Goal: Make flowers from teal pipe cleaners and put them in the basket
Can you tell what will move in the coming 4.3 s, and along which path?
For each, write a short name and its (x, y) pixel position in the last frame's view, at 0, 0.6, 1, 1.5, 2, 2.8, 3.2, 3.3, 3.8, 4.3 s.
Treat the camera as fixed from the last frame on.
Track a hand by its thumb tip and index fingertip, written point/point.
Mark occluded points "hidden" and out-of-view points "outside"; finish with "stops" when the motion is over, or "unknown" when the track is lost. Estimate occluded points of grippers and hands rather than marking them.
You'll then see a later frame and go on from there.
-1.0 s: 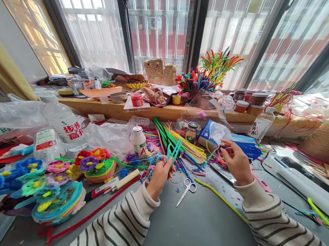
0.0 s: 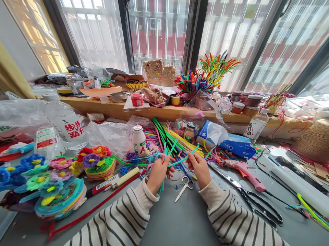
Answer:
teal pipe cleaner: (183, 159) (185, 158) (185, 164) (179, 162) (177, 164) (175, 166) (175, 166) (174, 166) (176, 167) (179, 169)
bunch of teal pipe cleaners: (164, 164) (173, 180) stops
left hand: (172, 156)/(175, 163) (178, 162)/(180, 161) (179, 164)/(179, 164) (175, 160)/(174, 155) (174, 159)/(173, 157) (174, 158)/(172, 161) (178, 162)/(179, 163) (179, 162)/(179, 167) (184, 168)/(182, 177) (186, 172)/(184, 179)
right hand: (188, 153)/(187, 162) (193, 154)/(188, 155) (193, 154)/(189, 155) (185, 162)/(186, 166) (180, 165)/(181, 170) (178, 169)/(182, 173) (178, 169)/(180, 173) (178, 169)/(180, 173) (181, 165)/(177, 168) (182, 164)/(181, 166)

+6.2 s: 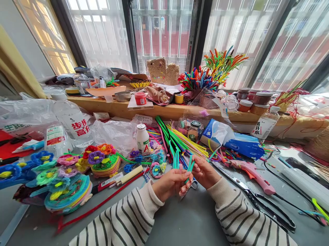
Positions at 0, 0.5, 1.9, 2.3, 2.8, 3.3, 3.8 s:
teal pipe cleaner: (190, 169) (188, 169) (187, 169) (187, 168) (183, 167) stops
light blue and pink pipe cleaner flower: hidden hidden (148, 146) (130, 139) (127, 130) (151, 142) (130, 135)
left hand: (191, 173)/(191, 183) (194, 176)/(193, 185) (150, 151)/(143, 156) (146, 142)/(144, 143) (138, 137)/(137, 140) (162, 149)/(164, 155) (140, 139)/(143, 146)
right hand: (195, 159)/(193, 161) (190, 159)/(189, 160) (191, 156)/(193, 160) (192, 156)/(194, 161) (191, 157)/(192, 150) (180, 170)/(178, 162) (184, 166)/(183, 162)

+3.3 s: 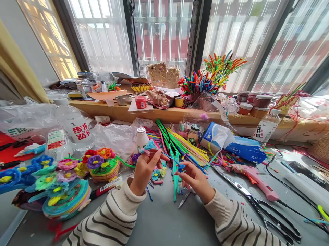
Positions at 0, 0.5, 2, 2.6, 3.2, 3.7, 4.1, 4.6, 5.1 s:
light blue and pink pipe cleaner flower: (150, 146) (129, 139) (156, 156) (156, 158) (171, 169) (171, 167) (171, 169) (171, 173) (164, 168)
small blue pipe cleaner flower: (181, 167) (185, 165) hidden (310, 165) (310, 165) (310, 165) (310, 165) hidden hidden
left hand: (162, 153)/(164, 159) (140, 143)/(143, 150) (157, 161)/(153, 165) (158, 162)/(154, 165) (172, 172)/(172, 170) (173, 172)/(175, 172) (181, 176)/(178, 178) (182, 175)/(180, 192) (178, 169)/(180, 178)

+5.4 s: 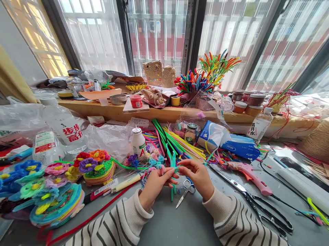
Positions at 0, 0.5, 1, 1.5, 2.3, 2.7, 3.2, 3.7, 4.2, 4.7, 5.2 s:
teal pipe cleaner: (175, 169) (174, 174) (176, 176) (178, 175) (179, 175) (180, 176) (177, 171) (174, 169) (172, 175) (173, 189) (169, 177)
light blue and pink pipe cleaner flower: (160, 167) (162, 170) (164, 172) (166, 173) (167, 173) (168, 174) (157, 165) (154, 162) (155, 164) (163, 170) (156, 164)
left hand: (176, 171)/(179, 171) (177, 177)/(180, 172) (180, 178)/(181, 184) (182, 180)/(180, 191) (181, 181)/(181, 191) (182, 181)/(182, 188) (174, 169)/(174, 170) (171, 167)/(172, 165) (173, 170)/(174, 175) (181, 180)/(180, 186) (169, 165)/(168, 171)
right hand: (180, 168)/(179, 166) (179, 172)/(175, 172) (178, 171)/(178, 173) (180, 168)/(182, 175) (181, 170)/(181, 176) (182, 168)/(186, 177) (182, 166)/(184, 173) (177, 169)/(178, 178) (177, 170)/(176, 178) (178, 172)/(179, 178) (174, 171)/(176, 175)

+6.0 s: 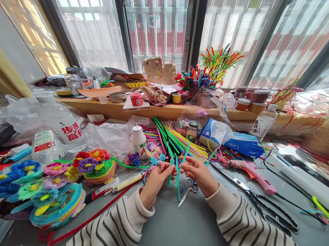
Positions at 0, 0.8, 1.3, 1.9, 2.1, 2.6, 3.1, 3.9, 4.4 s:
teal pipe cleaner: (178, 171) (181, 169) (174, 164) (174, 165) stops
left hand: (174, 167)/(176, 169) (176, 169)/(176, 168) (172, 165)/(171, 162) stops
right hand: (183, 165)/(182, 161) (193, 154)/(193, 155) (182, 165)/(184, 168) (182, 167)/(183, 169) (183, 167)/(183, 170) (184, 166)/(186, 168) (184, 168)/(185, 170) (182, 172)/(184, 174) (181, 172)/(181, 171)

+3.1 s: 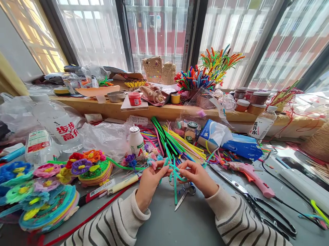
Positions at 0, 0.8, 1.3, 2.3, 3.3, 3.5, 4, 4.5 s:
light blue and pink pipe cleaner flower: (152, 163) (150, 163) (150, 163) (150, 163) (156, 167) (158, 167) stops
left hand: (170, 165)/(169, 163) (169, 166)/(167, 162) (168, 165)/(167, 163) (166, 165)/(164, 164) (173, 173)/(176, 169) (174, 174)/(178, 168) (175, 175)/(178, 172) (177, 177)/(178, 173)
right hand: (181, 170)/(182, 172) (179, 174)/(181, 176) (178, 174)/(178, 173) (178, 175)/(177, 171) (175, 177)/(176, 176) (178, 174)/(178, 169) (177, 175)/(178, 175) (179, 172)/(179, 174)

